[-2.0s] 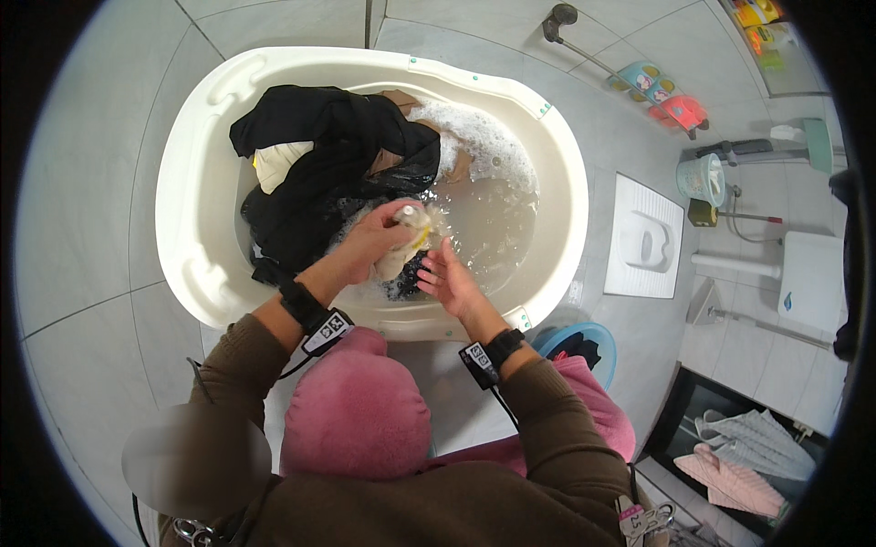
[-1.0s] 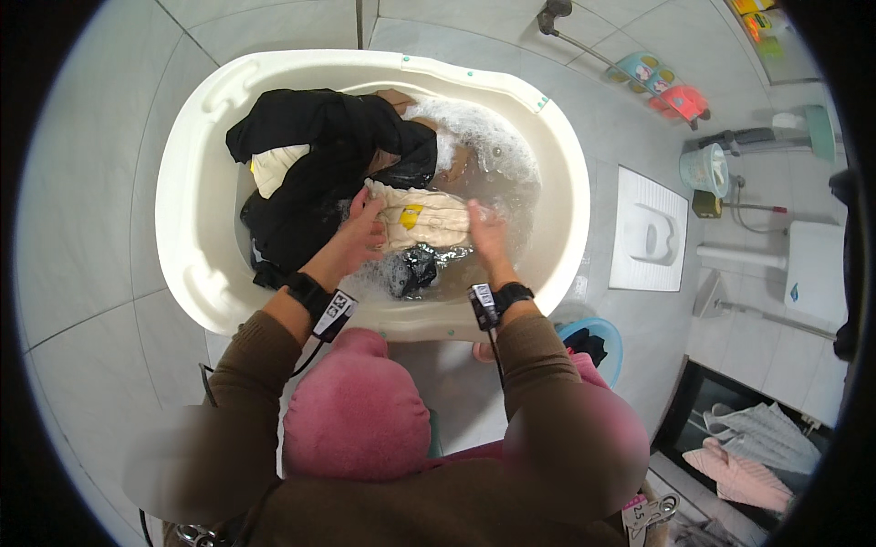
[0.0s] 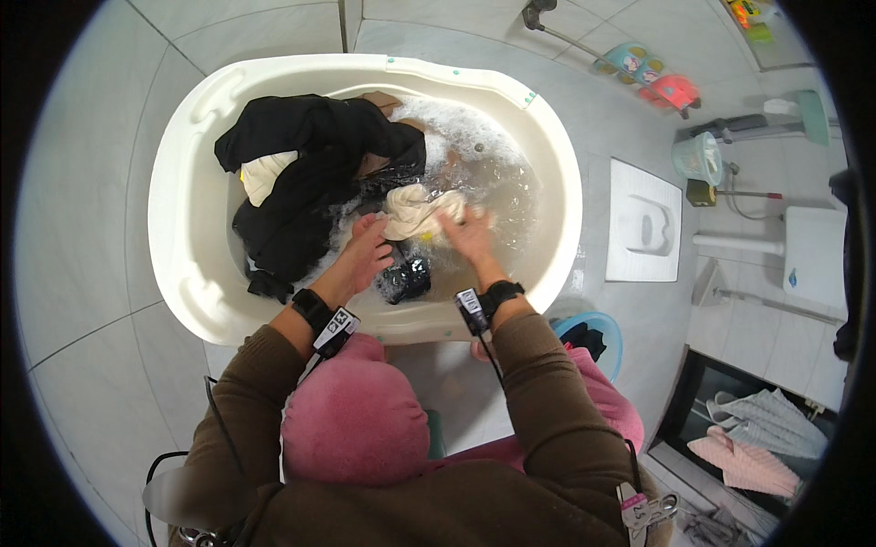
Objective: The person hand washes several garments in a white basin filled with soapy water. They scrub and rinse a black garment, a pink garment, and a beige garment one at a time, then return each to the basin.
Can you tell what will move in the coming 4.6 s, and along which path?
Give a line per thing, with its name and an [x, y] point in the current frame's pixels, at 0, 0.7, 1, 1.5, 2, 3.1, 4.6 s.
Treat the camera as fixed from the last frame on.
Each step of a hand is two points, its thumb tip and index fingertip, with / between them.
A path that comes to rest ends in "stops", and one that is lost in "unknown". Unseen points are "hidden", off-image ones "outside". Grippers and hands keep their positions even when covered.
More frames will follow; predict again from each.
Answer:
beige garment with yellow print: [420, 213] [425, 232] [415, 219] [382, 243] [438, 204] [425, 221] [387, 215]
left hand: [381, 217]/[379, 221] [413, 210]/[404, 201] [387, 219]/[386, 221] [379, 213]/[400, 218] [384, 235]/[380, 225] [397, 201]/[394, 189] [371, 205]/[371, 201]
right hand: [444, 218]/[469, 209] [438, 199]/[448, 206] [438, 225]/[458, 226] [385, 207]/[393, 221] [497, 206]/[501, 217] [466, 193]/[465, 205] [369, 236]/[374, 234]

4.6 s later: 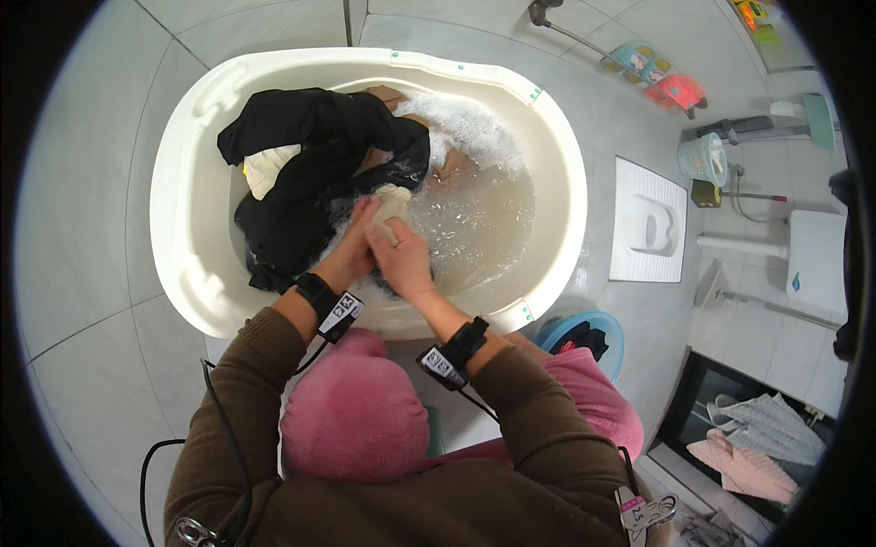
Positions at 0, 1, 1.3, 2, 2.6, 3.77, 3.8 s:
beige garment with yellow print: [390, 209] [394, 223] [408, 244] [393, 233] [374, 238] [423, 227] [425, 228]
left hand: [374, 199]/[375, 196] [387, 203]/[409, 218] [399, 219]/[403, 220] [388, 204]/[409, 222] [359, 208]/[361, 201] [403, 220]/[404, 199] [408, 223]/[405, 201]
right hand: [371, 230]/[377, 228] [372, 252]/[383, 241] [407, 199]/[418, 204] [381, 246]/[389, 234] [388, 280]/[388, 263] [506, 214]/[515, 224] [509, 211]/[523, 219]

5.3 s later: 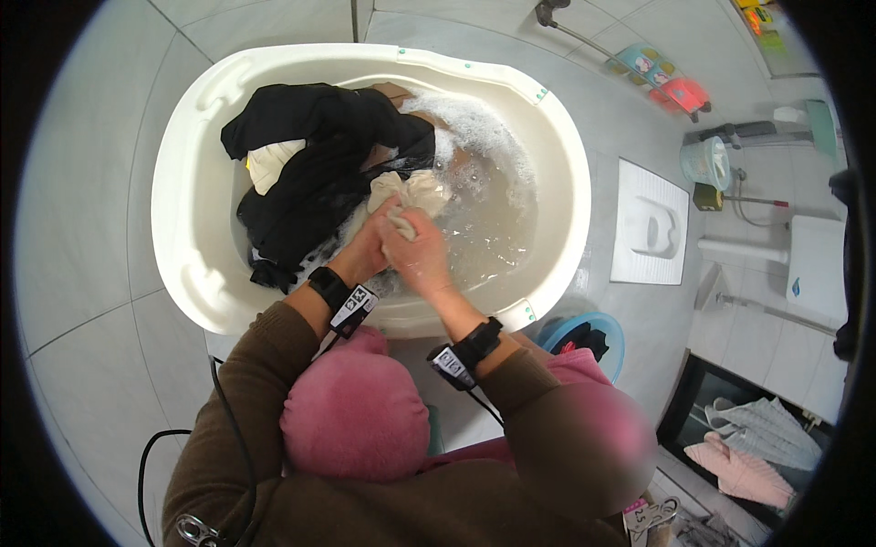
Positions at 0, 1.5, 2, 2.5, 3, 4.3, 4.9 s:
beige garment with yellow print: [408, 198] [422, 207] [404, 202] [426, 213] [398, 213] [421, 225] [393, 225]
left hand: [396, 196]/[417, 205] [405, 208]/[403, 205] [387, 209]/[409, 219] [407, 215]/[414, 220] [378, 206]/[399, 209] [407, 208]/[413, 204] [375, 200]/[401, 212]
right hand: [388, 223]/[394, 219] [489, 200]/[501, 204] [375, 233]/[388, 231] [485, 194]/[507, 202] [361, 240]/[372, 239] [437, 192]/[451, 195] [393, 247]/[396, 242]

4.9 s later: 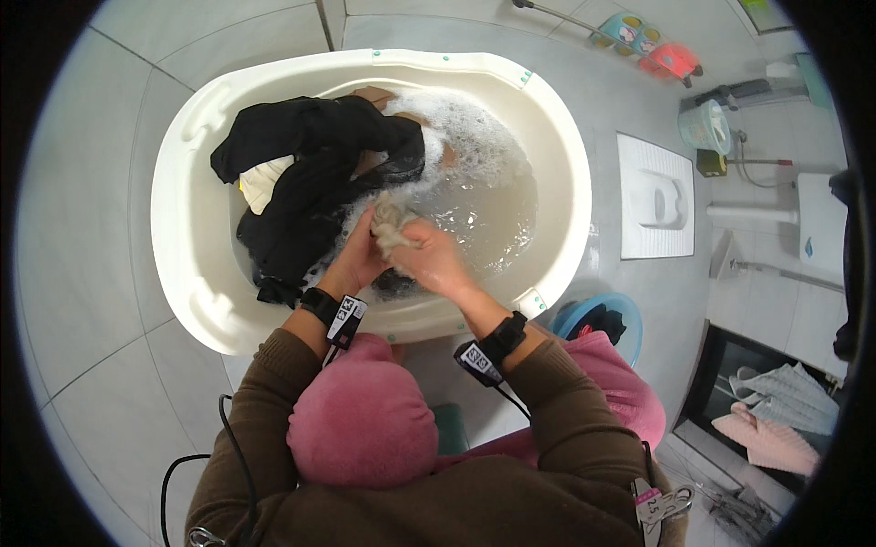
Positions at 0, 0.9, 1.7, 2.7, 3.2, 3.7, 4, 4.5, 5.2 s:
beige garment with yellow print: [391, 228] [413, 211] [419, 225] [450, 200] [477, 191] [424, 248] [457, 252] [436, 249] [480, 212]
left hand: [371, 205]/[399, 214] [352, 203]/[338, 203] [420, 210]/[409, 205] [426, 197]/[432, 176] [448, 243]/[453, 236] [361, 286]/[361, 281] [389, 229]/[400, 222] [405, 259]/[404, 257] [434, 213]/[440, 203]
right hand: [392, 251]/[395, 246] [476, 196]/[494, 176] [443, 264]/[427, 246] [502, 195]/[502, 175] [491, 215]/[490, 196] [448, 262]/[440, 252] [518, 218]/[507, 200] [462, 251]/[459, 239] [544, 217]/[540, 199]

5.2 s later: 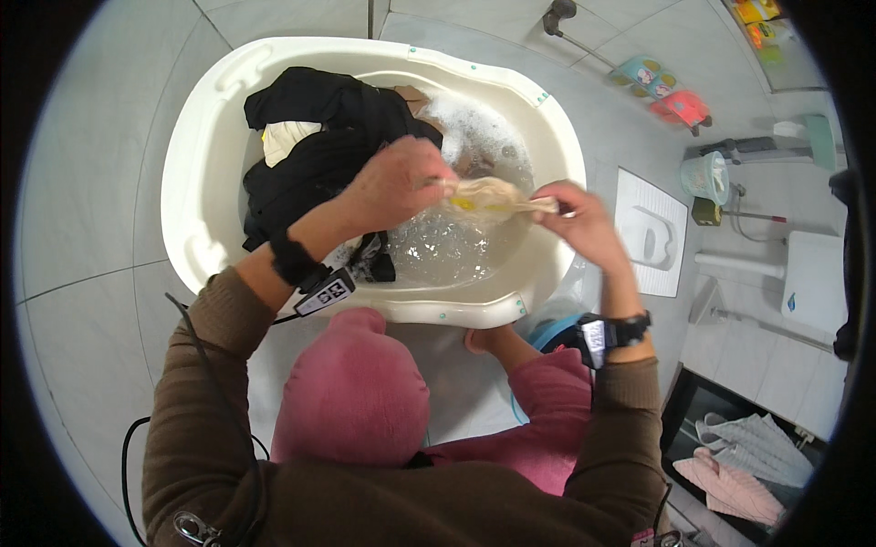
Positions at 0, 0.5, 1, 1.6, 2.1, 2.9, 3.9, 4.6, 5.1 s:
beige garment with yellow print: [482, 200] [444, 235] [489, 246] [495, 268] [562, 169] [492, 189] [474, 157] [463, 151] [441, 151]
left hand: [441, 191]/[449, 183] [417, 234]/[420, 231] [537, 187]/[531, 174] [487, 247]/[489, 127] [504, 204]/[511, 115] [494, 214]/[508, 117] [434, 74]/[479, 85] [477, 122]/[474, 109] [424, 104]/[415, 91]
right hand: [539, 216]/[537, 199] [475, 240]/[473, 228] [521, 218]/[532, 174] [514, 206]/[537, 182] [714, 196]/[720, 176] [491, 231]/[521, 155] [470, 237]/[532, 169] [491, 164]/[465, 177] [470, 215]/[503, 152]

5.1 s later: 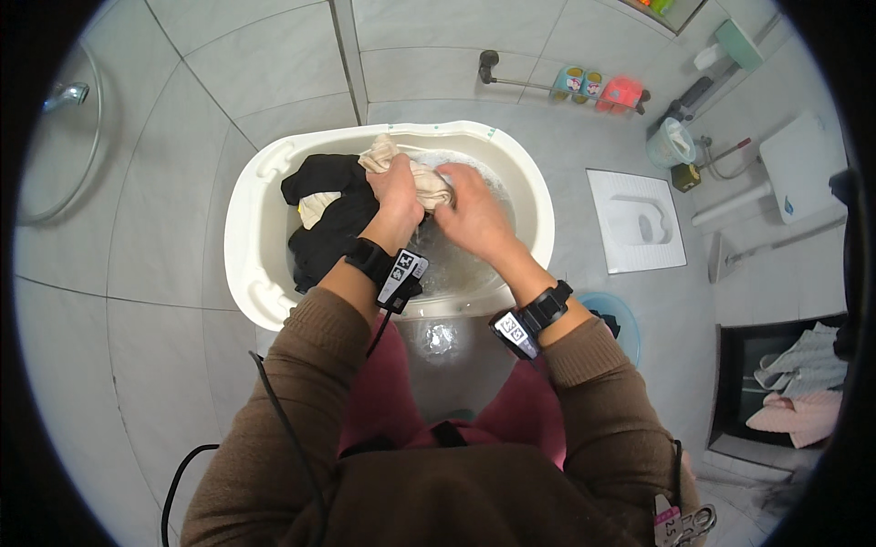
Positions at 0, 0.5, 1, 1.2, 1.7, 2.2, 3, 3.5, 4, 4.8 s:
beige garment with yellow print: [418, 178] [421, 174] [431, 187] [432, 171] [427, 181] [454, 236] [453, 216] [474, 247] [454, 268] [426, 161]
left hand: [401, 155]/[395, 150] [421, 163]/[417, 152] [435, 167]/[433, 154] [448, 173]/[435, 162] [412, 148]/[451, 146] [486, 206]/[491, 227] [476, 209]/[475, 221] [498, 211]/[507, 228] [476, 237]/[461, 228] [404, 132]/[411, 128]
right hand: [441, 205]/[448, 163] [430, 204]/[448, 183] [426, 235]/[422, 228] [419, 210]/[419, 211] [496, 141]/[458, 140] [463, 135]/[457, 168] [500, 130]/[471, 152] [476, 136]/[465, 157] [435, 174]/[440, 187] [474, 138]/[458, 150]

